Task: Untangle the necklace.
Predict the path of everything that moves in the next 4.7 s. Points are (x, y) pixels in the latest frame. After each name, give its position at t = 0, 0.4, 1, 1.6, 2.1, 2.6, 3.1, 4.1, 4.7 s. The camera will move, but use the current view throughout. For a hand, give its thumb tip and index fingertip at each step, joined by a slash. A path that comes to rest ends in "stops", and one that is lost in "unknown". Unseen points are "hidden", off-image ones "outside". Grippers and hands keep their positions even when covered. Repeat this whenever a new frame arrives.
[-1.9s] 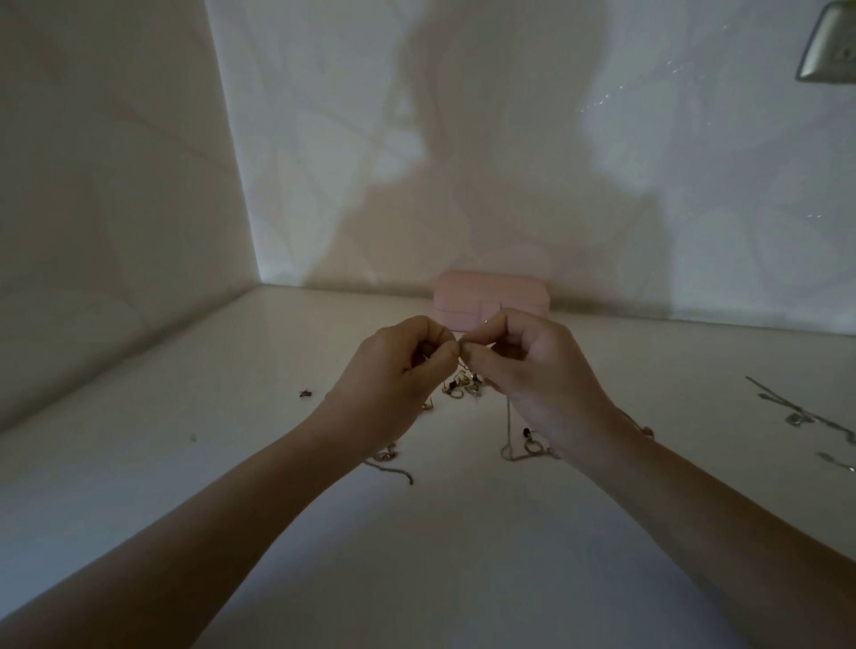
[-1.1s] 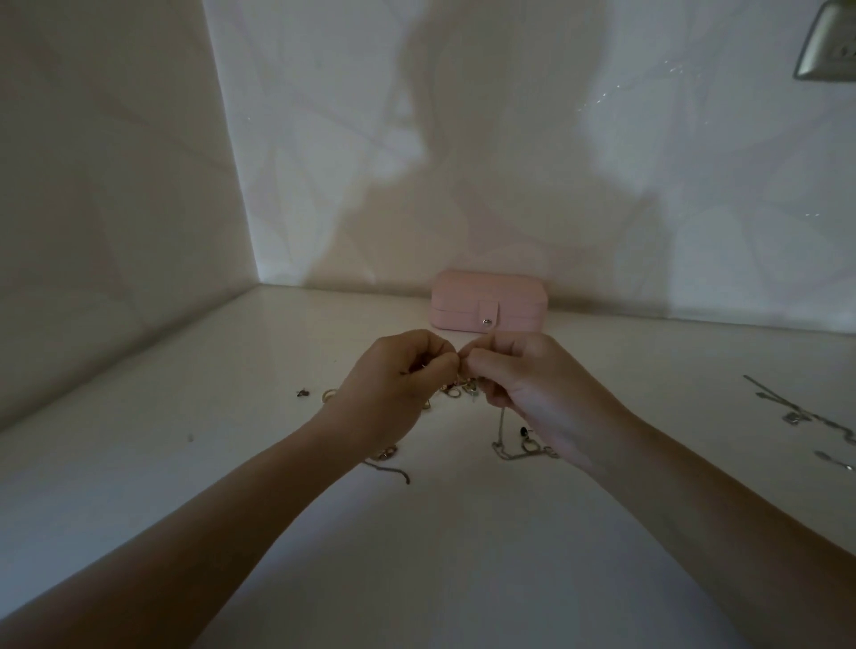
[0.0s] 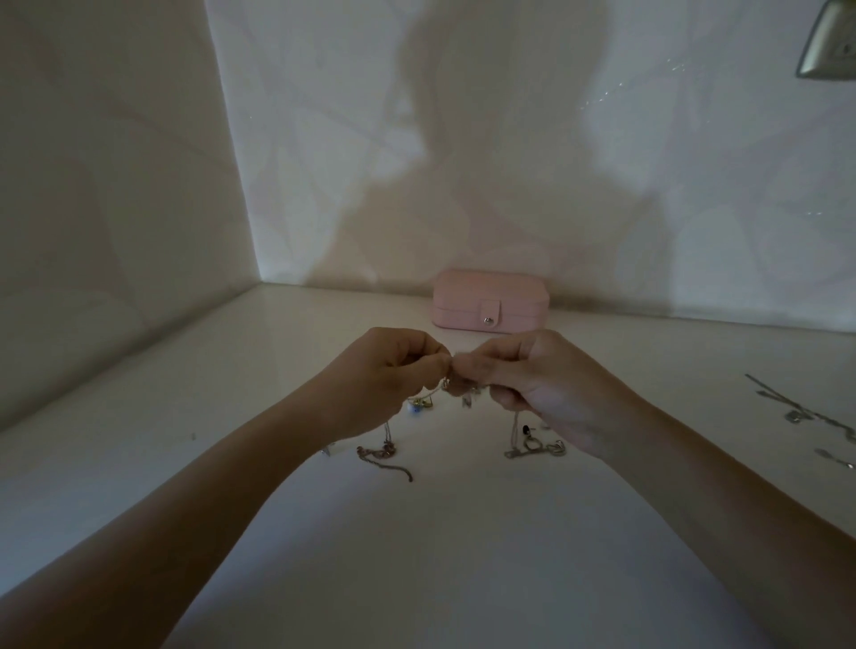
tangled thin chain necklace with pendant: (451, 375) (453, 383) (452, 382) (467, 365) (465, 353) (456, 344) (451, 338) (469, 381) (468, 373)
left hand: (446, 356)/(448, 386) (451, 357)/(451, 384) (449, 350)/(440, 378) (451, 329)/(458, 360) (447, 328)/(466, 356) (434, 321)/(453, 348) (433, 319)/(455, 338) (464, 366)/(458, 373) (467, 353)/(464, 353)
right hand: (454, 359)/(449, 380) (446, 380)/(451, 379) (454, 365)/(467, 363) (471, 342)/(484, 338) (500, 307)/(493, 288) (509, 305)/(480, 332) (546, 273)/(503, 233) (473, 371)/(476, 372) (466, 350)/(468, 357)

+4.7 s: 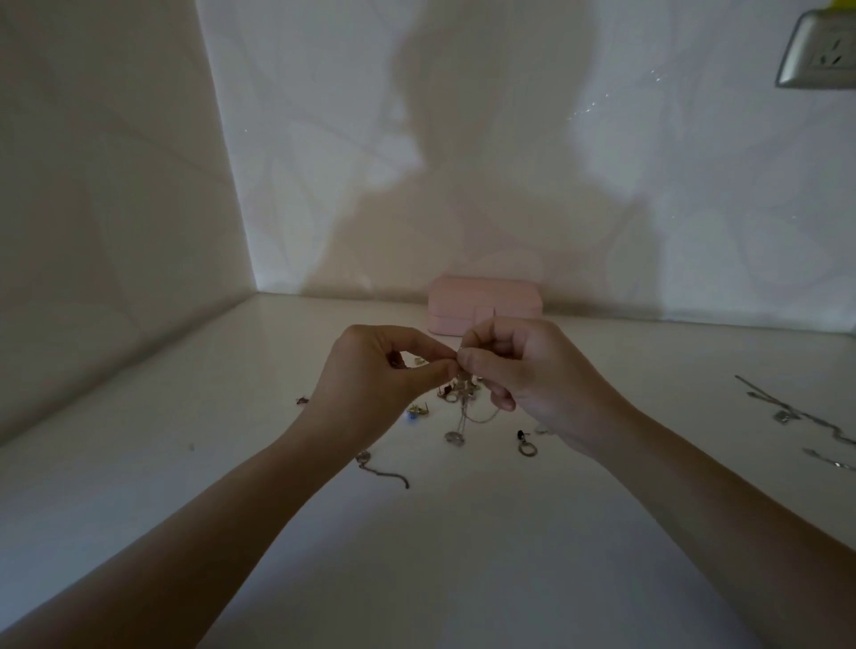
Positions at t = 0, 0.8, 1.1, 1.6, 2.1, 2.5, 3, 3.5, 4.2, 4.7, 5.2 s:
tangled thin chain necklace with pendant: (461, 380) (463, 381) (461, 374) (457, 382) (453, 395) (461, 382) (456, 379) (445, 390) (450, 390) (444, 385) (449, 394)
left hand: (460, 360)/(457, 360) (441, 361)/(441, 354) (455, 353)/(454, 359) (453, 364)/(453, 374) (462, 370)/(452, 378) (460, 360)/(449, 368) (463, 359)/(455, 361) (451, 372)/(448, 382) (448, 373)/(446, 391) (443, 351)/(435, 386) (444, 370)/(432, 394)
right hand: (460, 357)/(461, 364) (461, 364)/(464, 368) (459, 357)/(461, 361) (452, 362)/(454, 368) (454, 367)/(463, 373) (457, 358)/(459, 367) (458, 360)/(459, 363) (446, 371)/(446, 379) (446, 371)/(458, 362) (437, 379)/(457, 354) (448, 380)/(474, 372)

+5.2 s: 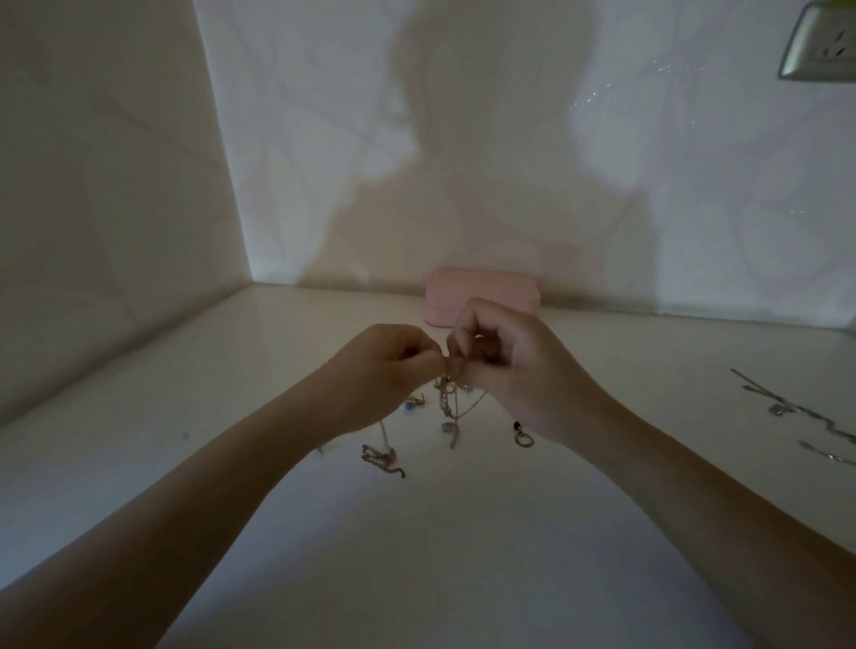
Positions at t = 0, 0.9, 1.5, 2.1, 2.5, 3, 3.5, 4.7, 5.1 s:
tangled thin chain necklace with pendant: (445, 384) (455, 359) (446, 369) (455, 368) (452, 374) (449, 371) (447, 370) (464, 365) (464, 363)
left hand: (441, 360)/(428, 384) (444, 348)/(443, 366) (435, 348)/(444, 368) (447, 361)/(449, 390) (445, 368)/(433, 377) (445, 361)/(430, 376) (440, 351)/(448, 376) (455, 355)/(457, 349) (457, 347)/(461, 346)
right hand: (444, 370)/(472, 361) (477, 340)/(462, 343) (450, 372)/(451, 369) (454, 379)/(448, 352) (454, 368)/(455, 363) (455, 360)/(444, 359) (437, 362)/(434, 355) (461, 356)/(463, 353) (456, 358)/(466, 356)

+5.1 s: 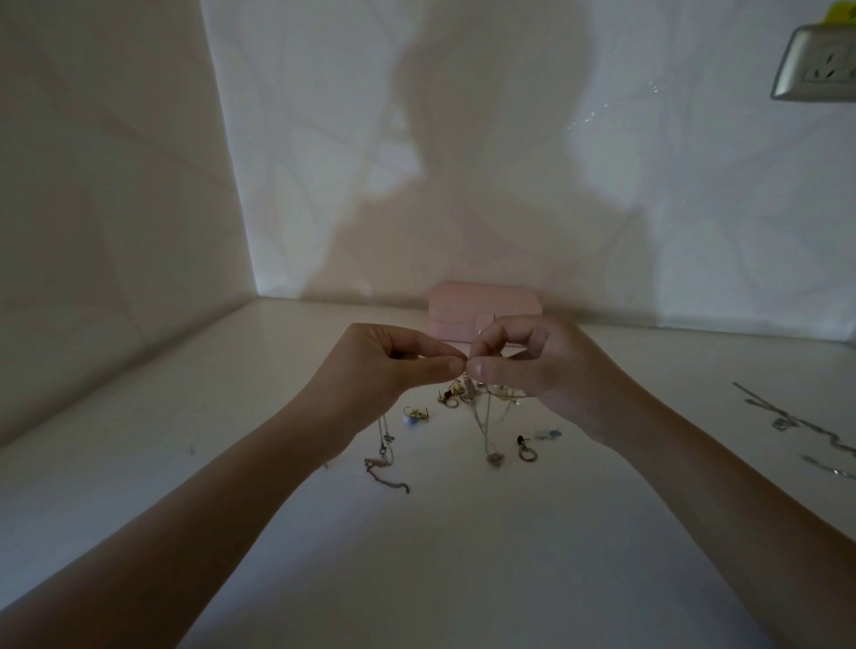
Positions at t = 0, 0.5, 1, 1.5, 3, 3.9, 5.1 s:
tangled thin chain necklace with pendant: (468, 379) (464, 375) (458, 393) (456, 370) (446, 352) (451, 355) (599, 561)
left hand: (461, 362)/(465, 362) (453, 359)/(458, 363) (454, 375)/(449, 384) (446, 351)/(446, 365) (432, 334)/(429, 345) (426, 365)/(399, 362) (602, 557)/(582, 551)
right hand: (460, 373)/(470, 372) (462, 365)/(468, 366) (450, 383)/(471, 385) (480, 349)/(457, 353) (508, 312)/(535, 343) (556, 284)/(542, 293) (605, 546)/(589, 520)

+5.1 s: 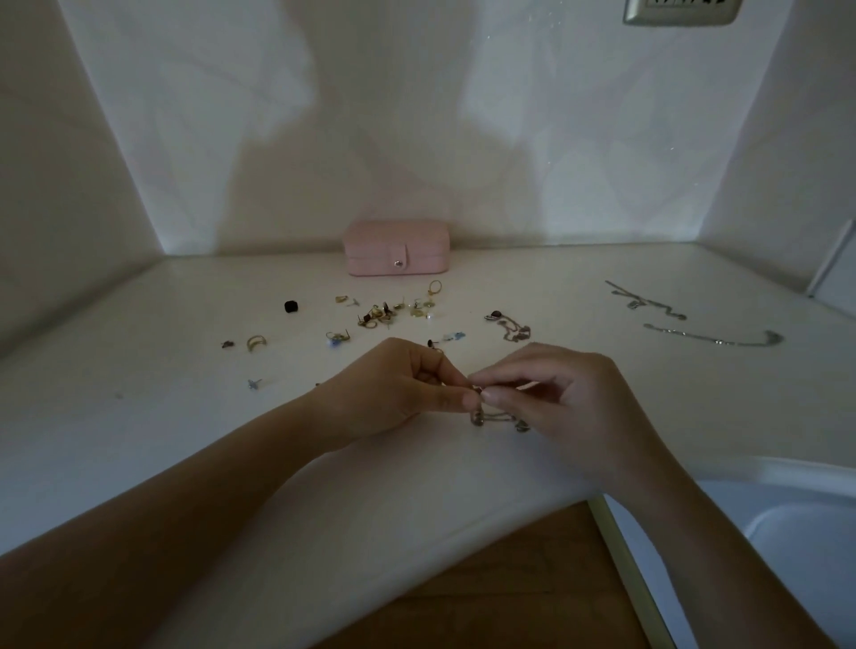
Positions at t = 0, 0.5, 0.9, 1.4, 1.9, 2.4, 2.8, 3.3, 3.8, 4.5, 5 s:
tangled thin chain necklace with pendant: (479, 405) (480, 404) (480, 402) (485, 396) (482, 397) (489, 393) (489, 395) (487, 404) (491, 397) stops
left hand: (480, 401)/(469, 404) (483, 392)/(482, 398) (476, 388)/(467, 393) (476, 382)/(476, 387) (471, 372)/(472, 384) (481, 371)/(482, 376) (489, 371)/(492, 369) (493, 392)/(484, 375) (497, 363)/(490, 355) (492, 375)/(493, 370) (491, 380)/(483, 381)
right hand: (482, 394)/(468, 376) (482, 397)/(486, 391) (483, 388)/(487, 388) (485, 379)/(472, 363) (487, 382)/(478, 371) (491, 376)/(491, 381) (490, 375)/(492, 386) (489, 369)/(488, 387) (499, 364)/(496, 385) (498, 372)/(497, 389) (497, 378)/(500, 388)

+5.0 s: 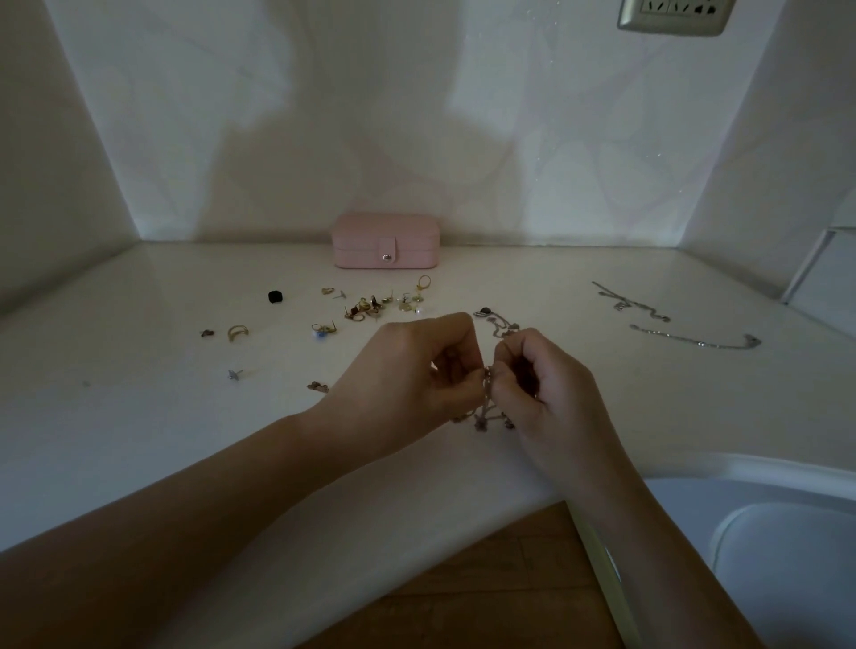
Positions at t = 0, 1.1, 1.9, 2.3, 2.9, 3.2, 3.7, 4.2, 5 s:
tangled thin chain necklace with pendant: (487, 393) (487, 393) (473, 384) (460, 402) (457, 377) (442, 363) (438, 355) (439, 347) (445, 346)
left hand: (483, 374)/(475, 375) (482, 372)/(478, 371) (473, 361)/(474, 364) (468, 362)/(456, 366) (464, 357)/(460, 357) (438, 360)/(450, 344) (439, 339)/(435, 342) (440, 322)/(428, 345) (447, 322)/(429, 357)
right hand: (490, 373)/(492, 383) (489, 371)/(490, 374) (477, 354)/(472, 349) (455, 357)/(451, 377) (462, 344)/(459, 352) (453, 332)/(453, 343) (465, 340)/(461, 346) (445, 341)/(439, 336) (454, 334)/(447, 332)

